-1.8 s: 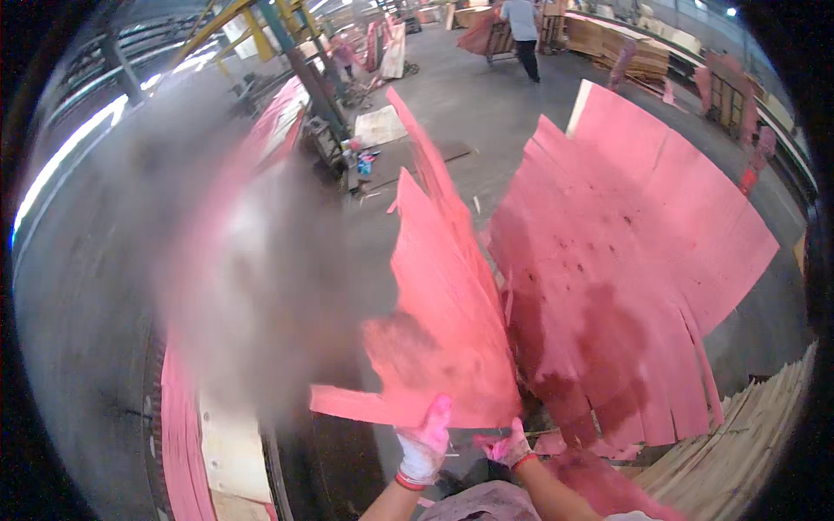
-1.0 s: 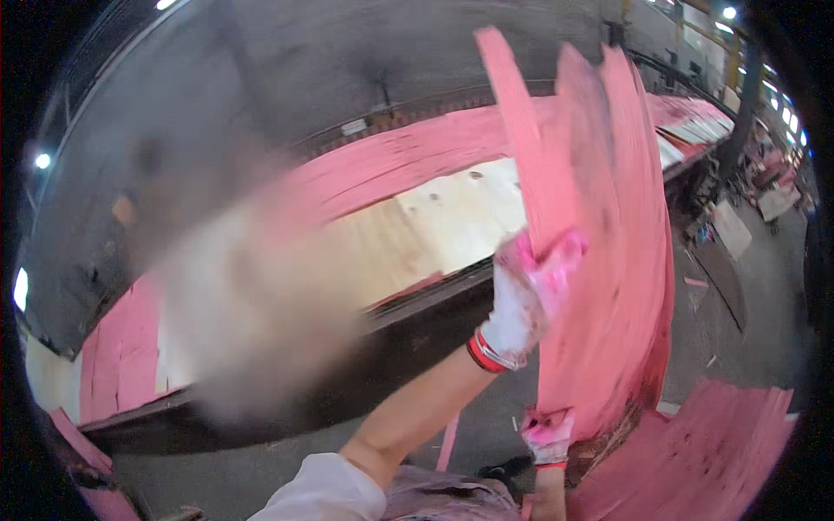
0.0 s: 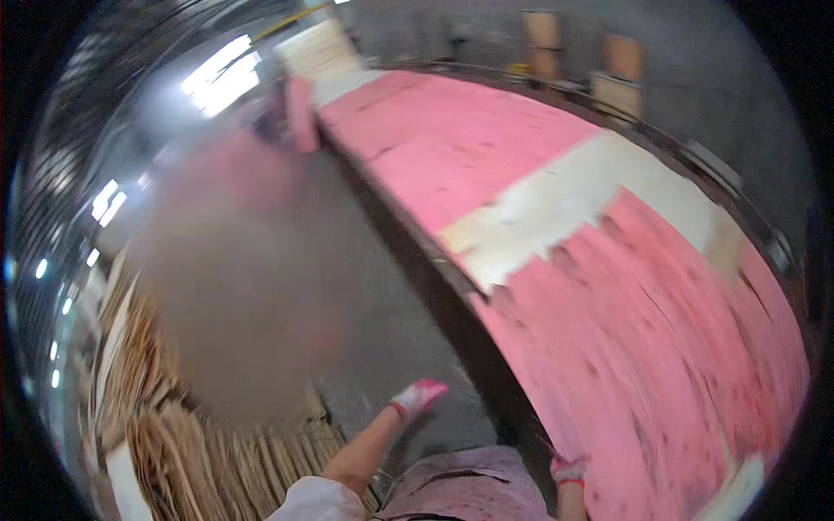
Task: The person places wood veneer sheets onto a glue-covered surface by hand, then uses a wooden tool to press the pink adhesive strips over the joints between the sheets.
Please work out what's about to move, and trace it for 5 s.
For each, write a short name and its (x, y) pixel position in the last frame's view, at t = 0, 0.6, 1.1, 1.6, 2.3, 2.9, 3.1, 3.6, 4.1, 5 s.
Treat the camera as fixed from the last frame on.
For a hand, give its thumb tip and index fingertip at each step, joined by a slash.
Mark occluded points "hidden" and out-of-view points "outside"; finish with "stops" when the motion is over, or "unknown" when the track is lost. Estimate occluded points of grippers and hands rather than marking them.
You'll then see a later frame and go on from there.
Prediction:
ragged pink veneer sheet: (639, 365) (657, 318) stops
small glue-stained hand tool: (513, 425) (441, 334) (358, 282) (340, 224) (337, 206) (323, 197) (330, 196) (325, 194) (365, 180) (475, 150)
pale veneer sheet with blue streaks and a split: hidden (254, 224) (254, 224) (254, 224) (246, 213) (242, 223) (242, 216) (250, 186) (282, 164) (459, 108)
left hand: (442, 387)/(442, 390) (344, 415)/(349, 419) (307, 325)/(309, 327) (273, 256)/(274, 257) (251, 237)/(241, 248) (262, 228)/(263, 243) (261, 225)/(265, 238) (270, 190)/(271, 197) (277, 156)/(285, 161) (379, 181)/(379, 200)
right hand: (592, 453)/(574, 441) (460, 298)/(457, 306) (360, 255)/(364, 257) (347, 204)/(350, 205) (342, 188)/(345, 189) (317, 190)/(320, 191) (324, 192)/(326, 194) (320, 198)/(327, 192) (337, 192)/(341, 184) (465, 138)/(480, 146)

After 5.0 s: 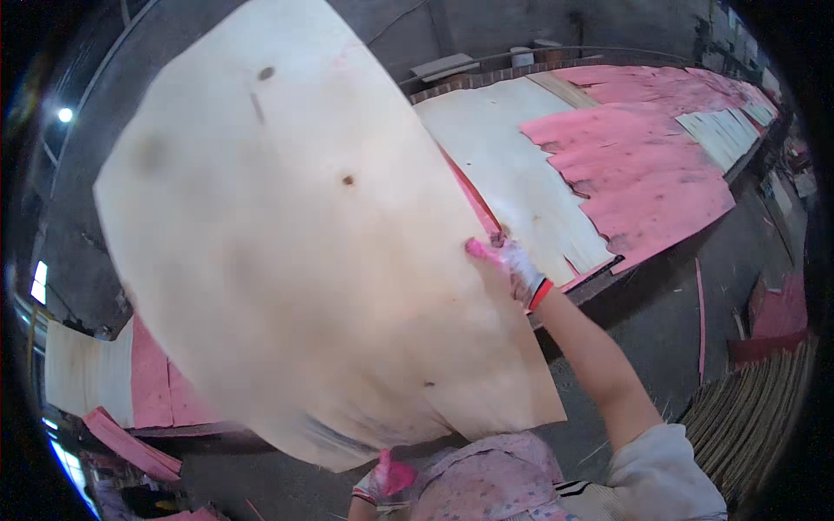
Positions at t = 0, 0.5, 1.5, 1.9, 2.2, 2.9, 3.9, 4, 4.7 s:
small glue-stained hand tool: (503, 244) (508, 286) (512, 337) (507, 337) (508, 341) (510, 335) (444, 333) (444, 333) (482, 289)
pale veneer sheet with blue streaks and a split: (319, 247) (424, 292) (400, 247) (399, 245) (399, 254) (406, 256) (405, 280) (405, 283) (406, 290)
left hand: (378, 448)/(406, 455) (345, 438)/(360, 431) (330, 378)/(339, 378) (327, 375)/(341, 379) (326, 379)/(345, 387) (363, 354)/(346, 353) (395, 363)/(365, 337) stops
right hand: (474, 247)/(477, 238) (544, 251)/(562, 233) (521, 302)/(520, 306) (517, 301)/(520, 302) (518, 305)/(517, 308) (516, 300)/(517, 305) (445, 328)/(451, 324) (445, 326)/(452, 322) (460, 258)/(456, 263)

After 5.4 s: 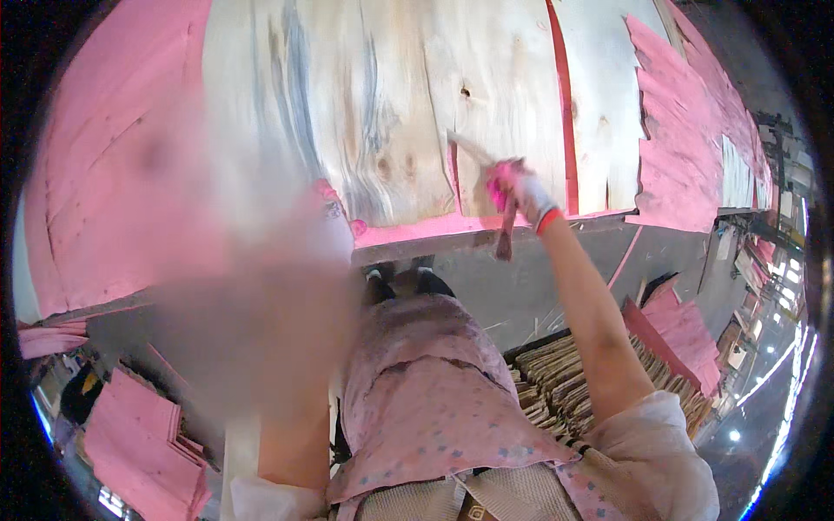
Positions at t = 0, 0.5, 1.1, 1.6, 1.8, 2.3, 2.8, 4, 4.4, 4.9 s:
small glue-stained hand tool: (507, 225) (524, 138) (453, 261) (637, 163) (621, 216) (549, 348) hidden (400, 293) (384, 295) (298, 320)
pale veneer sheet with blue streaks and a split: (384, 102) (387, 97) (386, 98) (388, 101) (387, 98) (379, 83) (366, 53) stops
pale veneer sheet with round knots: hidden hidden hidden hidden hidden hidden (318, 507) (294, 508) outside outside
thin pale veneer strip: (474, 148) (501, 134) (450, 167) (622, 94) (607, 181) hidden hidden hidden hidden hidden
left hand: (360, 230)/(318, 182) (363, 228)/(319, 183) (365, 226)/(319, 182) (362, 225)/(316, 180) (366, 221)/(325, 188) (416, 233)/(404, 195) (347, 372)/(323, 369) (349, 441)/(360, 430) (343, 447)/(350, 437) (324, 465)/(326, 454)
right hand: (497, 162)/(491, 169) (515, 140)/(525, 142) (449, 199)/(445, 203) (627, 122)/(627, 121) (618, 216)/(621, 217) (545, 344)/(552, 344) (510, 272)/(514, 273) (362, 292)/(363, 281) (349, 293)/(350, 284) (313, 338)/(309, 319)

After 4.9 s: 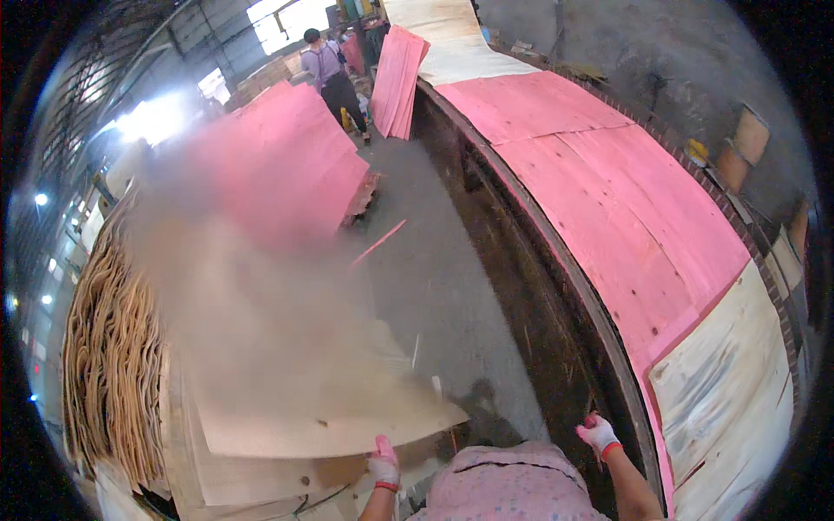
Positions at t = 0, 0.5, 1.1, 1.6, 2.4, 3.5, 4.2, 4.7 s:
small glue-stained hand tool: (590, 414) (550, 385) (646, 332) (693, 301) (624, 374) (585, 431) (496, 433) (386, 393)
pale veneer sheet with round knots: (306, 352) (418, 344) (643, 159) (685, 193) (673, 229) (657, 253) (665, 221) (665, 221)
left hand: (373, 437)/(380, 438) (362, 349)/(371, 348) (630, 175)/(629, 175) (526, 225)/(538, 240) (551, 265)/(546, 271) (566, 266)/(557, 276) (588, 292)/(598, 290) (607, 293)/(602, 293)
right hand: (577, 429)/(585, 422) (521, 407)/(526, 385) (637, 317)/(631, 324) (701, 273)/(692, 281) (649, 350)/(649, 365) (585, 420)/(582, 431) (504, 422)/(490, 437) (393, 396)/(383, 392)

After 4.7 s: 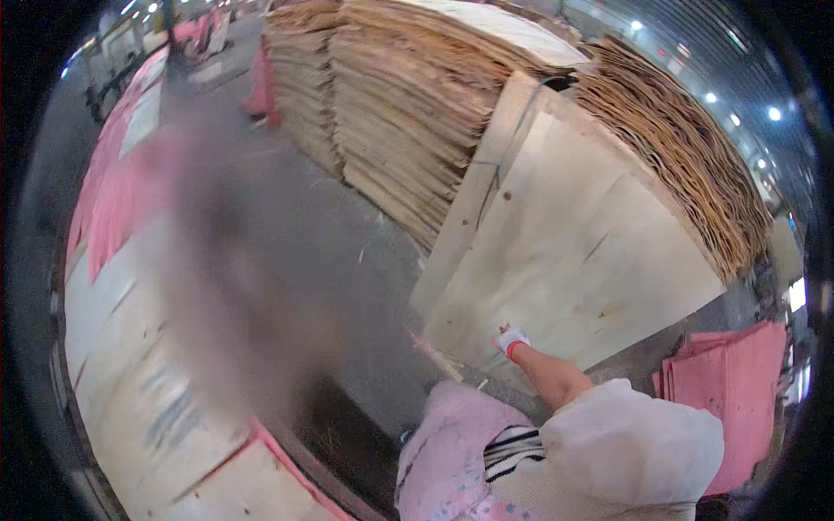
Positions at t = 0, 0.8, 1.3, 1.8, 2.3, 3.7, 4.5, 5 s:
small glue-stained hand tool: (503, 331) (620, 188) (618, 222) (511, 284) (411, 334) outside hidden hidden
pale veneer sheet with brown marks: (573, 254) (639, 251) (653, 296) (564, 123) (157, 269) outside hidden hidden
left hand: (329, 520)/(334, 519) (374, 355)/(398, 361) (466, 230)/(478, 244) (349, 114)/(359, 118) outside/(164, 515) outside unknown
right hand: (496, 332)/(506, 330) (575, 194)/(578, 187) (585, 246)/(586, 228) (595, 161)/(595, 137) (393, 280)/(382, 305) outside unknown

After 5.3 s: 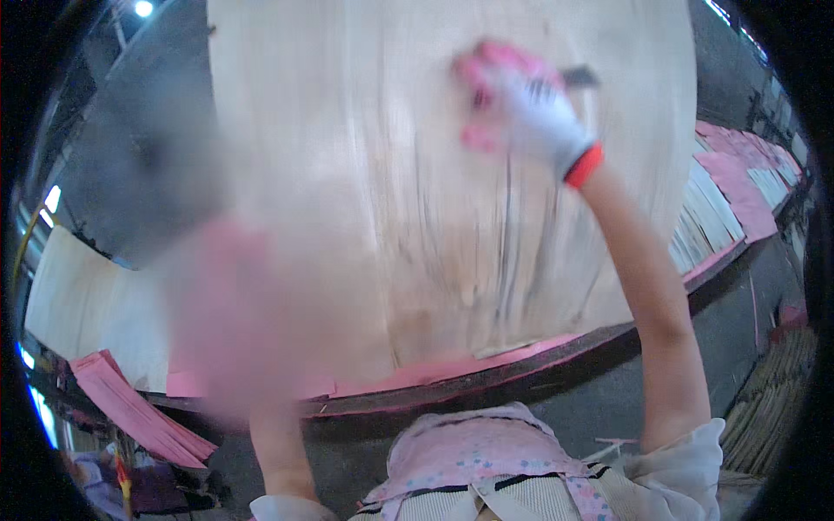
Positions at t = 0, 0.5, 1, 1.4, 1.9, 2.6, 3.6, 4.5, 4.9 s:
small glue-stained hand tool: (567, 78) (463, 358) (446, 370) (451, 383) (410, 353) (380, 330) (490, 372) (448, 385) (445, 384)
pale veneer sheet with brown marks: (437, 195) (406, 248) (385, 274) (392, 271) (389, 254) (370, 267) (390, 261) (375, 279) (383, 272)
left hand: (247, 238)/(262, 225) (325, 279)/(334, 283) (323, 305)/(339, 312) (343, 376)/(357, 377) (323, 364)/(344, 351) (344, 363)/(369, 361) (298, 390)/(299, 389) (282, 385)/(286, 388) (284, 368)/(291, 381)
right hand: (479, 122)/(470, 63) (418, 389)/(407, 348) (400, 393)/(396, 370) (411, 398)/(406, 379) (410, 369)/(407, 358) (372, 339)/(377, 342) (504, 345)/(499, 346) (467, 357)/(468, 361) (461, 356)/(467, 366)

